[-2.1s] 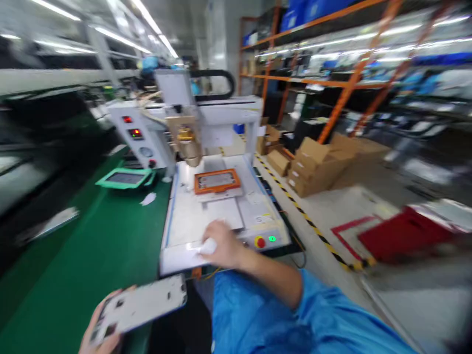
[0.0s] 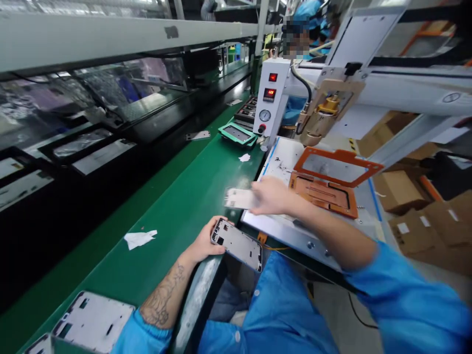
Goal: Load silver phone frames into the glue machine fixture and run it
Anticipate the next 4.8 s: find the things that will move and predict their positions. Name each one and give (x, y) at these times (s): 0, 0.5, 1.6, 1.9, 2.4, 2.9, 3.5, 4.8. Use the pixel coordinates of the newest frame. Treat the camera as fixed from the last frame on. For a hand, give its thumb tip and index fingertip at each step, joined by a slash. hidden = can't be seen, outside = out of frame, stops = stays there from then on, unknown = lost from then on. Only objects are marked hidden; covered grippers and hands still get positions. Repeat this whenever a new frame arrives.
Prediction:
silver phone frame: (237, 245) (220, 239) (314, 187) (350, 171) stops
silver phone frame: (242, 199) (188, 149) stops
silver phone frame: (94, 321) (94, 321) (94, 321) (94, 321) (94, 321) (94, 321) (94, 321) (75, 337)
orange hinged fixture lid: (338, 167) (338, 167) (338, 167) (333, 164) (350, 172) stops
left hand: (222, 255)/(225, 223) (225, 252)/(210, 225) (229, 252)/(222, 224) (226, 249)/(221, 224) (228, 253)/(225, 229) (226, 251)/(223, 228) (237, 268)/(241, 255) outside
right hand: (251, 211)/(258, 199) (230, 258)/(214, 218) (309, 201)/(310, 174) (338, 162)/(340, 147) (371, 270)/(383, 273) (368, 270)/(389, 275) (266, 233)/(267, 228) (114, 335)/(92, 301)

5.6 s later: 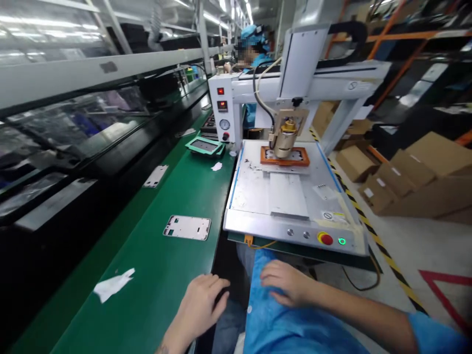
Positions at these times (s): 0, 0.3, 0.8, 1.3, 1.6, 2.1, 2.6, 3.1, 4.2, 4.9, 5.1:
orange hinged fixture lid: (285, 155) (285, 155) (285, 155) (285, 155) (285, 155) (285, 155) (285, 155) (285, 155) (285, 155) (286, 176) (286, 164)
right hand: (273, 296)/(258, 291) (284, 305)/(266, 294) (275, 301)/(261, 291) (276, 298)/(262, 288) (275, 299)/(262, 291) (276, 297)/(262, 288) (277, 296)/(264, 286) (277, 296)/(264, 286) (267, 283)/(259, 281) (298, 185)/(300, 188) (303, 162)/(303, 163)

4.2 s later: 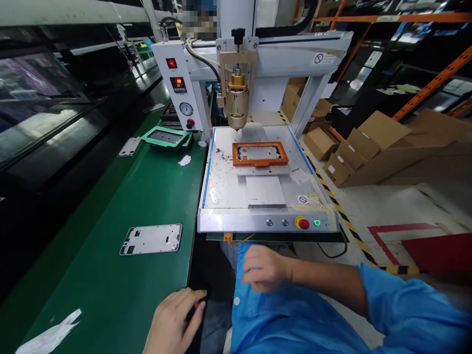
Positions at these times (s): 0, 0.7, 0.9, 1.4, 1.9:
silver phone frame: (260, 152) (260, 152) (260, 152) (256, 159) (252, 167)
orange hinged fixture lid: (260, 153) (261, 165) (259, 151) (262, 140) (262, 140)
right hand: (250, 281)/(242, 282) (272, 174)/(274, 175) (275, 148)/(275, 149) unknown

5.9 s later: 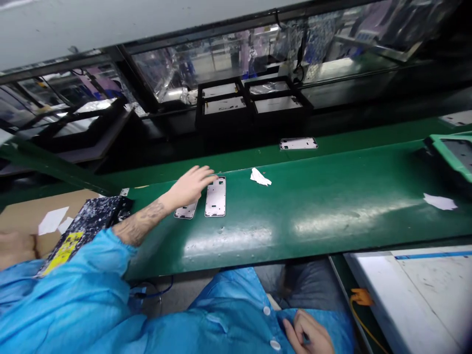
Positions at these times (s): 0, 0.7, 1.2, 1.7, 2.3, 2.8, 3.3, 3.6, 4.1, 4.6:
silver phone frame: (216, 197) (231, 198) (292, 202) (290, 199) (300, 198) stops
silver phone frame: (187, 205) (212, 200) (269, 202) (265, 206) (269, 230) (337, 195) (336, 185) stops
white wiping cloth: (260, 177) (260, 177) (260, 177) (260, 177) (260, 177) (251, 180) (247, 189) (243, 197) stops
left hand: (201, 190)/(216, 179) (206, 205)/(201, 192) (256, 212)/(258, 200) (251, 194)/(249, 194) (260, 183)/(262, 178) (245, 185)/(241, 186) unknown
right hand: (287, 319)/(300, 344) (235, 223)/(238, 196) (284, 223)/(301, 197) (290, 222)/(300, 200) (278, 249)/(284, 222) (337, 214)/(356, 188) (308, 207)/(312, 196) (302, 297)/(298, 292) (329, 261)/(338, 247) (333, 290)/(334, 279)

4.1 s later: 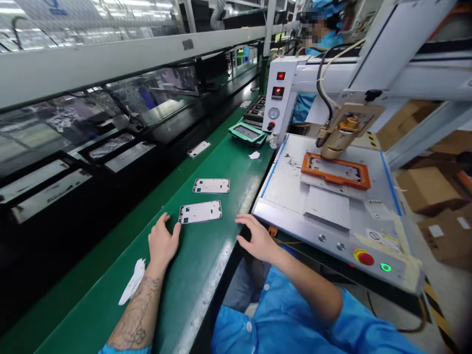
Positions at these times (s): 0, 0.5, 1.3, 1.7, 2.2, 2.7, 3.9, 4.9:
silver phone frame: (334, 170) (334, 170) (334, 170) (334, 170) (334, 170) (334, 170) (332, 188) (282, 201)
silver phone frame: (212, 185) (212, 185) (212, 185) (212, 185) (209, 185) (252, 196) (371, 312) (374, 192)
orange hinged fixture lid: (335, 171) (335, 171) (332, 167) (334, 180) (347, 163) stops
left hand: (177, 221)/(167, 213) (180, 220)/(169, 212) (180, 220)/(172, 215) (181, 221)/(174, 215) (183, 222)/(174, 211) (200, 232)/(197, 230) (331, 197)/(335, 184) (279, 212)/(281, 201)
right hand: (240, 236)/(235, 223) (252, 251)/(247, 245) (333, 185)/(349, 191) (348, 189)/(351, 198) (230, 193)/(233, 185) (266, 209)/(270, 196) outside/(412, 333) (379, 214)/(396, 199)

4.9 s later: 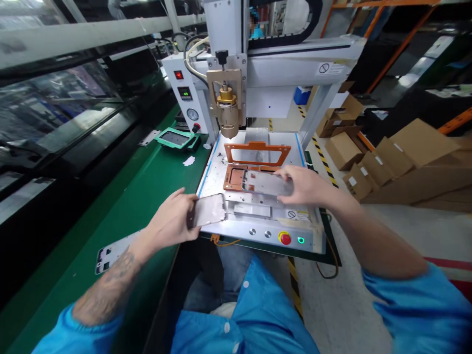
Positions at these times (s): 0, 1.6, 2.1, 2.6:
silver phone frame: (206, 210) (188, 276) (83, 220) (68, 232)
silver phone frame: (270, 183) (244, 182) (244, 182) hidden
left hand: (199, 226)/(194, 216) (192, 289)/(175, 282) (85, 235)/(72, 224) outside
right hand: (283, 199)/(290, 183) (289, 240)/(303, 237) unknown

